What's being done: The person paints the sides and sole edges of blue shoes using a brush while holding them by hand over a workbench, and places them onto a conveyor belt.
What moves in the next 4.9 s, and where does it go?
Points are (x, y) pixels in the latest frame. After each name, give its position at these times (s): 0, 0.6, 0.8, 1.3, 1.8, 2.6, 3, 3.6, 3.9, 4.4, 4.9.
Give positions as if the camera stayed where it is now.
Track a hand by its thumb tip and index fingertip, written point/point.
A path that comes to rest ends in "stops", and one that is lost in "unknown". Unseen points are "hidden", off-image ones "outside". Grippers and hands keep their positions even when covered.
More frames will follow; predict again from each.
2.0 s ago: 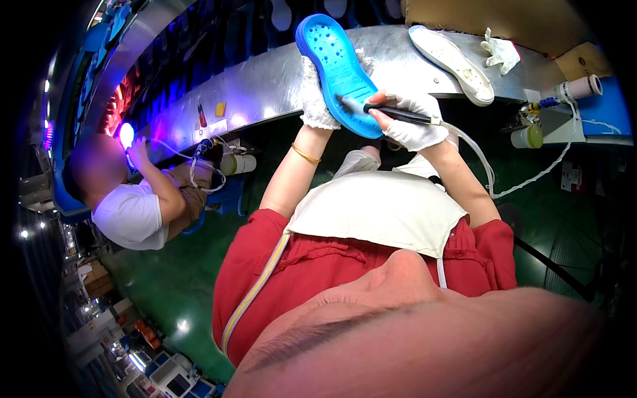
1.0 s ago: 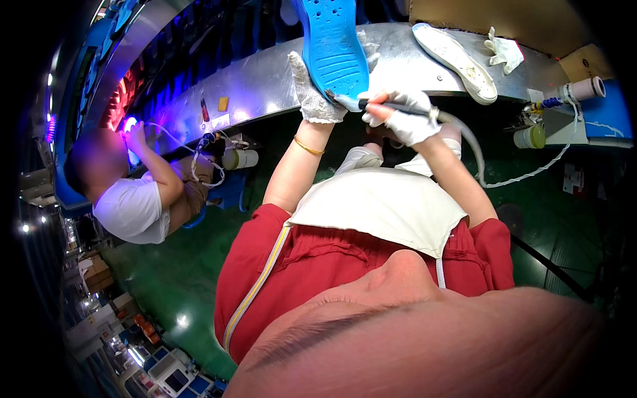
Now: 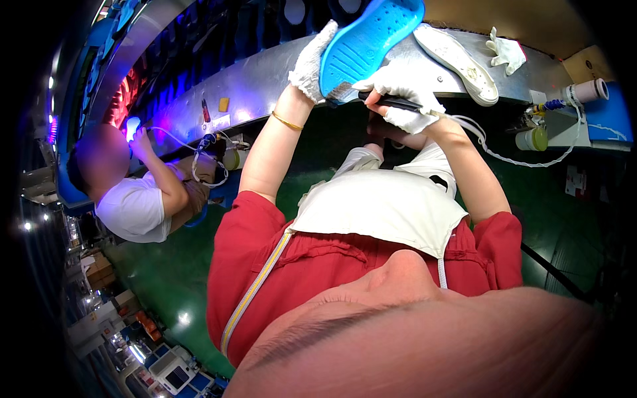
black-handled brush with feed tube: (386, 100) (421, 84) (408, 85) (377, 111) (418, 15) (450, 67) (459, 65) (432, 79) (432, 78) (393, 82) (369, 124)
blue shoe sole: (368, 42) (382, 59) (360, 39) (352, 49) (363, 63) outside hidden hidden hidden hidden hidden
blue shoe sole: hidden hidden hidden hidden hidden hidden hidden hidden (306, 119) (356, 117) (350, 120)
left hand: (329, 25)/(365, 37) (354, 30)/(379, 49) (320, 35)/(363, 32) (313, 56)/(351, 47) (323, 64)/(374, 59) outside unknown
right hand: (377, 108)/(372, 102) (406, 94)/(405, 89) (390, 90)/(390, 83) (363, 109)/(362, 98) (401, 18)/(402, 11) (435, 68)/(439, 64) (443, 65)/(451, 61) (420, 80)/(424, 73) (418, 75)/(424, 69) (373, 82)/(377, 73) (360, 122)/(359, 111)

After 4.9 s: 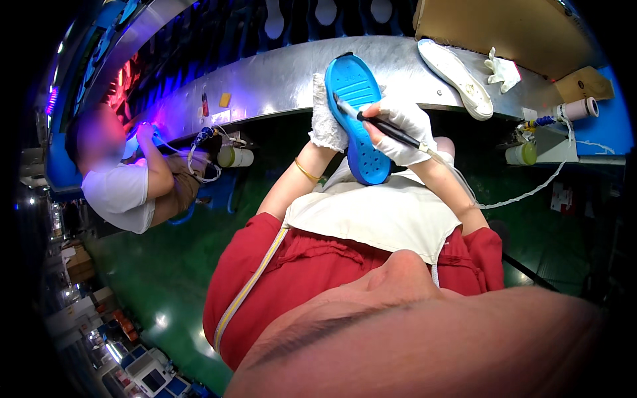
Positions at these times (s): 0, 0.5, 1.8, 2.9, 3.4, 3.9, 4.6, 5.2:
black-handled brush with feed tube: (380, 124) (404, 138) (399, 101) (425, 78) (424, 83) (401, 114) (413, 108) (393, 117)
blue shoe sole: (358, 121) (366, 125) (357, 54) (338, 22) (380, 100) (363, 83) (357, 67) (355, 53)
left hand: (310, 77)/(357, 74) (329, 102)/(374, 106) (320, 61)/(373, 42) (287, 17)/(334, 9) (357, 75)/(387, 75) (332, 60)/(371, 57) (307, 61)/(362, 51) (308, 55)/(357, 40)
right hand: (372, 122)/(373, 111) (390, 141)/(392, 134) (391, 111)/(391, 106) (415, 83)/(420, 78) (407, 82)/(413, 75) (387, 115)/(389, 103) (401, 110)/(401, 104) (385, 117)/(383, 113)

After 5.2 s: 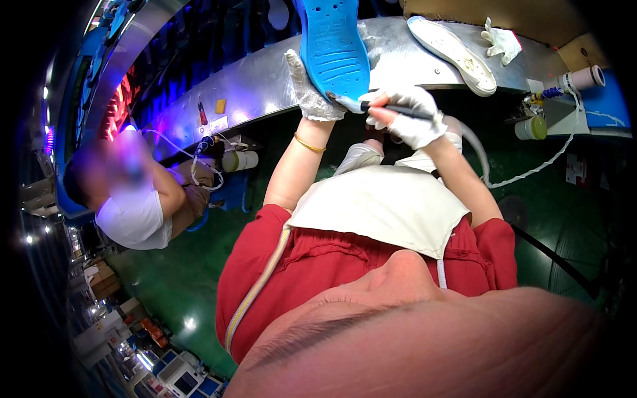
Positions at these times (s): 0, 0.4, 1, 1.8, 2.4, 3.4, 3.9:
black-handled brush with feed tube: (384, 106) (392, 98) (397, 100) (392, 87) (408, 80) (414, 30) (426, 37)
blue shoe sole: (334, 45) (348, 46) (344, 36) (390, 52) (371, 39) (366, 66) (363, 67)
left hand: (283, 55)/(335, 30) (291, 39)/(348, 26) (291, 26)/(347, 18) (365, 27)/(380, 40) (330, 28)/(370, 31) (327, 64)/(376, 58) (324, 67)/(370, 61)
right hand: (376, 108)/(373, 103) (381, 104)/(377, 100) (385, 106)/(384, 100) (386, 95)/(383, 93) (394, 87)/(394, 82) (400, 36)/(405, 27) (417, 45)/(417, 42)

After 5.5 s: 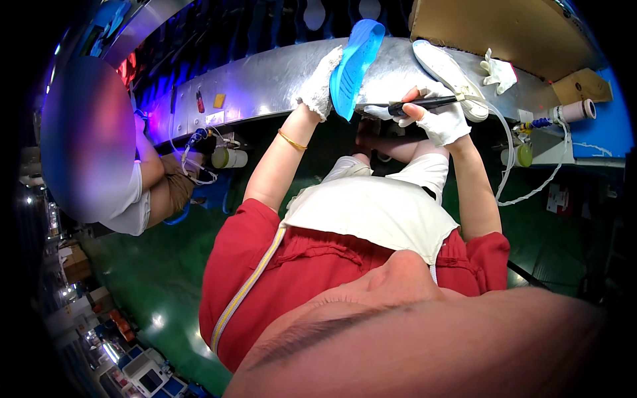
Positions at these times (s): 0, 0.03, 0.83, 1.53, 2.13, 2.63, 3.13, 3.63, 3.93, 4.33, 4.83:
black-handled brush with feed tube: (410, 105) (410, 106) (377, 96) (472, 93) (459, 86) (437, 96) (427, 102) (386, 100) (382, 120) (396, 143) (397, 129)
blue shoe sole: (355, 68) (355, 68) (367, 57) outside hidden hidden hidden hidden hidden hidden hidden
blue shoe sole: hidden hidden hidden outside outside outside (337, 134) (367, 130) (360, 130) (359, 142) (360, 83)
right hand: (403, 108)/(402, 105) (401, 109)/(401, 105) (396, 84)/(382, 86) (493, 96)/(482, 90) (467, 84)/(460, 82) (427, 96)/(434, 90) (415, 102)/(424, 94) (378, 100)/(385, 89) (373, 121)/(376, 105) (379, 148)/(384, 139) (385, 130)/(388, 121)

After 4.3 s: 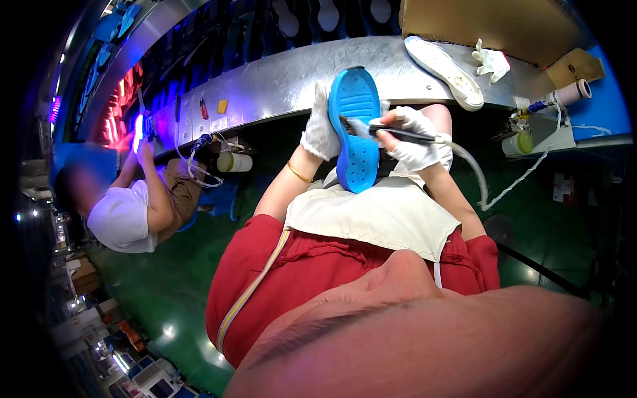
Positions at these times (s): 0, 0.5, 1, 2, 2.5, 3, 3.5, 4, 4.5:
black-handled brush with feed tube: (392, 131) (393, 118) (392, 90) (379, 91) (383, 67) (397, 75) (410, 77) (393, 98) (377, 117)
blue shoe sole: (355, 129) (353, 76) (319, 43) (342, 42) (342, 46) (317, 56) (375, 94) (364, 78) (345, 66)
left hand: (315, 84)/(369, 88) (318, 77)/(362, 70) (280, 60)/(345, 33) (341, 28)/(358, 40) (348, 32)/(357, 40) (285, 42)/(331, 41) (341, 71)/(377, 71) (329, 58)/(361, 57) (305, 49)/(344, 45)
right hand: (377, 137)/(380, 128) (382, 121)/(383, 111) (390, 89)/(385, 88) (373, 97)/(370, 89) (377, 79)/(378, 76) (389, 79)/(393, 69) (393, 79)/(401, 72) (381, 99)/(382, 89) (372, 117)/(373, 107)

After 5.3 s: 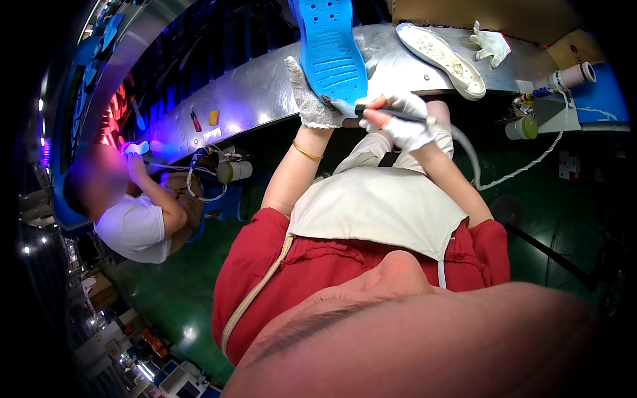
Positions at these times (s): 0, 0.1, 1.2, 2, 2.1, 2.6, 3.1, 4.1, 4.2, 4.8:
black-handled brush with feed tube: (378, 111) (386, 102) (377, 105) (401, 86) (392, 85) (368, 106) (404, 42) (399, 123) (398, 110) (404, 94)
blue shoe sole: (330, 48) (332, 50) (368, 48) (362, 49) (352, 46) (350, 56) (359, 75) (338, 56) (338, 59) (343, 66)
left hand: (282, 64)/(331, 40) (280, 62)/(330, 37) (328, 28)/(360, 44) (326, 35)/(364, 43) (309, 42)/(352, 38) (311, 61)/(352, 52) (320, 73)/(371, 69) (300, 57)/(346, 49) (299, 58)/(344, 49) (318, 51)/(345, 53)
right hand: (371, 113)/(370, 107) (374, 109)/(373, 102) (375, 114)/(370, 108) (389, 91)/(389, 85) (377, 87)/(377, 82) (363, 105)/(362, 95) (391, 50)/(396, 40) (396, 120)/(386, 116) (396, 122)/(392, 115) (395, 99)/(397, 90)

